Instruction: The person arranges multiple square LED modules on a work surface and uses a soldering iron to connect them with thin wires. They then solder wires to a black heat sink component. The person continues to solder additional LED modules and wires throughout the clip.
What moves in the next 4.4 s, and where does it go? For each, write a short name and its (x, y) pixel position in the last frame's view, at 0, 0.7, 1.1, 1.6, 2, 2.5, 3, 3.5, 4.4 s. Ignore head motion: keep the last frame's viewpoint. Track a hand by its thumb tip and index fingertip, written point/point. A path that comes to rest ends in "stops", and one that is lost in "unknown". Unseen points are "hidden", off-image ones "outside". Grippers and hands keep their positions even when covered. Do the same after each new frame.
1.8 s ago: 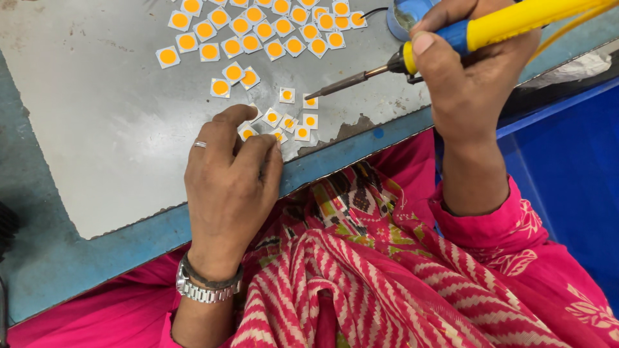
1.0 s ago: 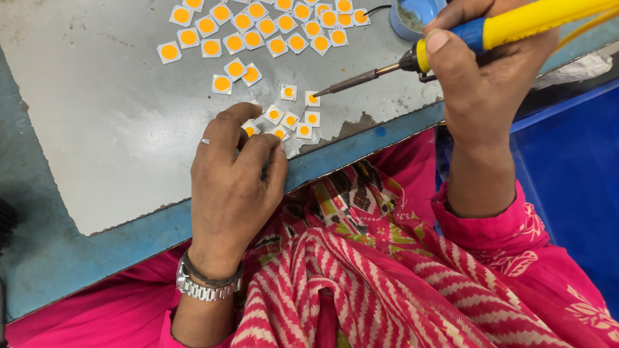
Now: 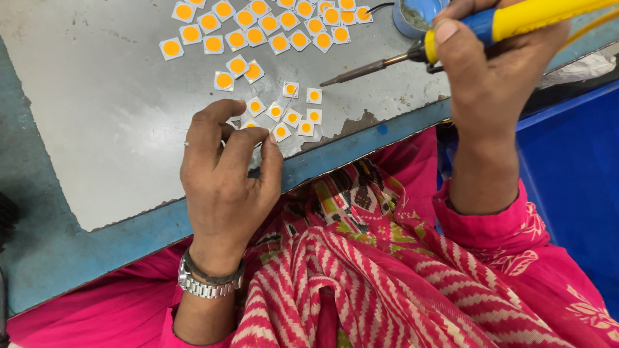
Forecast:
yellow and blue soldering iron: (481, 28) (490, 34) (464, 53) (469, 56) (469, 57) (472, 70) (465, 72) (452, 73) (446, 79)
thin solder wire: (278, 122) (288, 135) (294, 141) (298, 137) (298, 137) (290, 154) (291, 152) (292, 148) (289, 153)
left hand: (269, 140)/(263, 132) (277, 151)/(271, 148) (279, 156)/(273, 156) (283, 154)/(280, 150) (284, 153)/(279, 150) (273, 172)/(265, 171) (278, 170)/(269, 168) (279, 164)/(273, 163) (275, 169)/(267, 168)
right hand: (443, 34)/(470, 24) (452, 35)/(481, 31) (430, 52)/(444, 52) (435, 55)/(447, 54) (436, 56)/(447, 56) (440, 72)/(449, 71) (432, 72)/(441, 68) (422, 73)/(433, 72) (415, 79)/(426, 70)

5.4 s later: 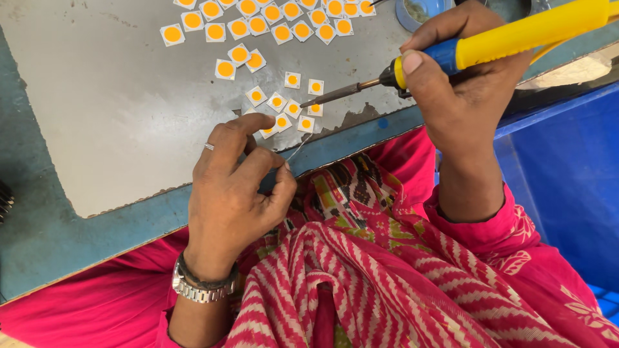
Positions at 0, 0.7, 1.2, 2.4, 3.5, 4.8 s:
yellow and blue soldering iron: (444, 57) (481, 66) (456, 84) (464, 55) (429, 47) (425, 56)
thin solder wire: (294, 154) (292, 153) (290, 153) (272, 133) (266, 128) (271, 133)
left hand: (284, 168)/(274, 166) (281, 169)/(272, 167) (279, 167)/(270, 165) (265, 152)/(252, 146) (258, 147)/(247, 146) (264, 152)/(253, 150)
right hand: (413, 57)/(436, 57) (441, 64)/(455, 62) (421, 86)/(430, 82) (426, 54)/(439, 47) (393, 46)/(403, 40) (392, 57)/(403, 54)

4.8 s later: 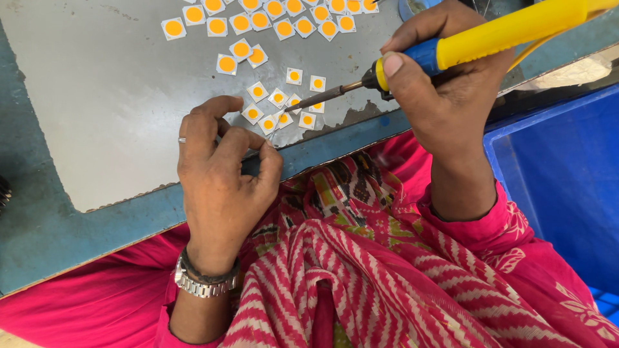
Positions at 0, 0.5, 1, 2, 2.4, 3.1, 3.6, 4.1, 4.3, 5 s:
yellow and blue soldering iron: (426, 57) (426, 53) (411, 31) (421, 21) (395, 14) (401, 11) (391, 31) (394, 29) (384, 37) (369, 45)
thin solder wire: (273, 131) (269, 129) (259, 110) (248, 102) (251, 98) (239, 102) (247, 114) (237, 123) (238, 127) (239, 129)
left hand: (266, 150)/(255, 148) (258, 145)/(248, 144) (248, 126)/(240, 123) (241, 119)/(232, 120) (245, 116)/(234, 118) (234, 120)/(227, 122) (240, 128)/(230, 132) (231, 136)/(222, 140) (232, 141)/(223, 143) (232, 142)/(220, 145)
right hand: (393, 58)/(404, 54) (394, 54)/(404, 49) (381, 30)/(403, 40) (387, 18)/(405, 20) (361, 14)/(372, 13) (365, 8)/(377, 13) (357, 30)/(390, 36) (356, 30)/(383, 33) (350, 40)/(375, 40) (335, 52)/(345, 45)

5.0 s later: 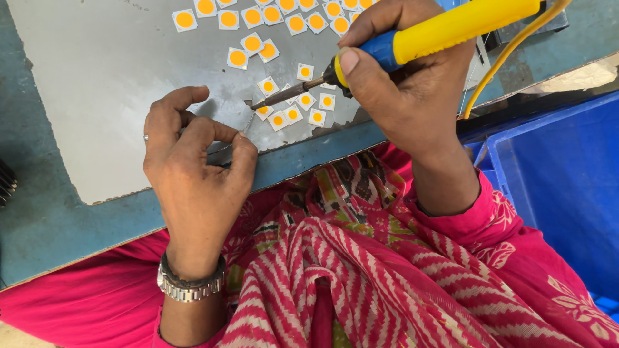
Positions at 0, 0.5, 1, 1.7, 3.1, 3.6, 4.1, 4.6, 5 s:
yellow and blue soldering iron: (383, 51) (384, 51) (413, 51) (416, 60) (419, 67) (437, 62) (441, 62) (440, 65) (433, 72)
thin solder wire: (247, 129) (248, 128) (262, 127) (265, 139) (270, 130) (258, 123) (254, 117) (256, 122) (279, 135)
left hand: (239, 141)/(228, 144) (239, 140)/(228, 144) (255, 144)/(247, 141) (256, 152)/(246, 150) (263, 145)/(256, 140) (251, 134)/(242, 134) (247, 125)/(238, 136) (248, 130)/(240, 135) (269, 146)/(261, 147)
right hand: (350, 56)/(359, 50) (352, 55)/(361, 48) (381, 51)/(389, 44) (382, 61)/(393, 56) (388, 65)/(397, 63) (403, 59)/(414, 59) (408, 63)/(417, 58) (409, 64)/(418, 62) (404, 71)/(411, 63)

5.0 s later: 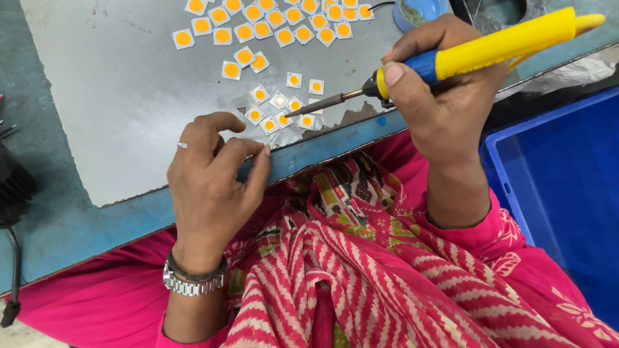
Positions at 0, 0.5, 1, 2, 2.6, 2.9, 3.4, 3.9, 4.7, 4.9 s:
yellow and blue soldering iron: (424, 68) (413, 74) (440, 64) (466, 49) (467, 48) (493, 48) (468, 54) (462, 55) (467, 51) (467, 51)
thin solder wire: (273, 139) (275, 140) (246, 134) stops
left hand: (263, 150)/(255, 151) (267, 152)/(259, 151) (246, 140)/(235, 144) (232, 133)/(225, 133) (234, 132)/(228, 129) (234, 134)/(229, 129) stops
right hand: (393, 67)/(401, 60) (384, 77)/(391, 68) (407, 64)/(418, 60) (443, 42)/(450, 40) (441, 42)/(448, 40) (461, 41)/(472, 42) (440, 52)/(447, 50) (435, 50)/(443, 49) (440, 46)/(447, 45) (439, 46)/(445, 43)

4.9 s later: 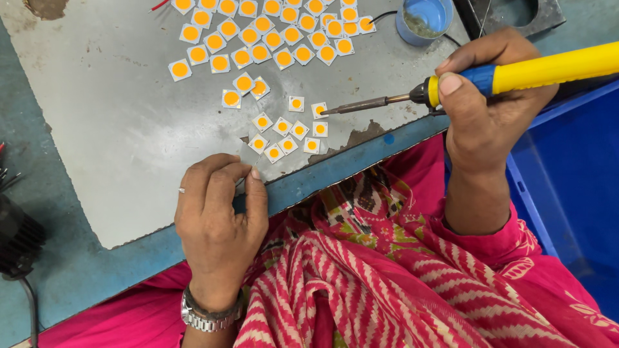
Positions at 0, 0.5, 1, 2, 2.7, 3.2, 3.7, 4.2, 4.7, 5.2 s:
yellow and blue soldering iron: (481, 81) (496, 85) (578, 95) (577, 110) (551, 111) (525, 86) (529, 72) (477, 34) outside (380, 71)
thin solder wire: (255, 164) (256, 167) (295, 147) (378, 103) (378, 103) (378, 103) (378, 103) (378, 103) (378, 103) hidden
black finned heat sink with wires: (17, 240) (17, 240) (17, 240) (17, 240) (17, 240) (17, 240) (19, 222) (58, 207) (124, 206) (156, 179)
small blue flux cup: (425, 18) (425, 18) (425, 18) (425, 18) (425, 18) (425, 18) (425, 18) (425, 18) (403, 28) (333, 104)
left hand: (251, 172)/(244, 169) (249, 175)/(242, 172) (308, 146)/(313, 135) (399, 271)/(403, 255) (357, 295)/(357, 276) (110, 294)/(78, 280) outside (130, 208)/(133, 191) (211, 203)/(202, 200) (238, 189)/(233, 190)
right hand: (451, 78)/(457, 71) (469, 79)/(473, 73) (569, 85)/(556, 76) (561, 100)/(553, 91) (532, 103)/(531, 93) (510, 97)/(507, 88) (507, 89)/(516, 73) (438, 57)/(452, 30) (388, 64)/outside (325, 137)/(365, 77)

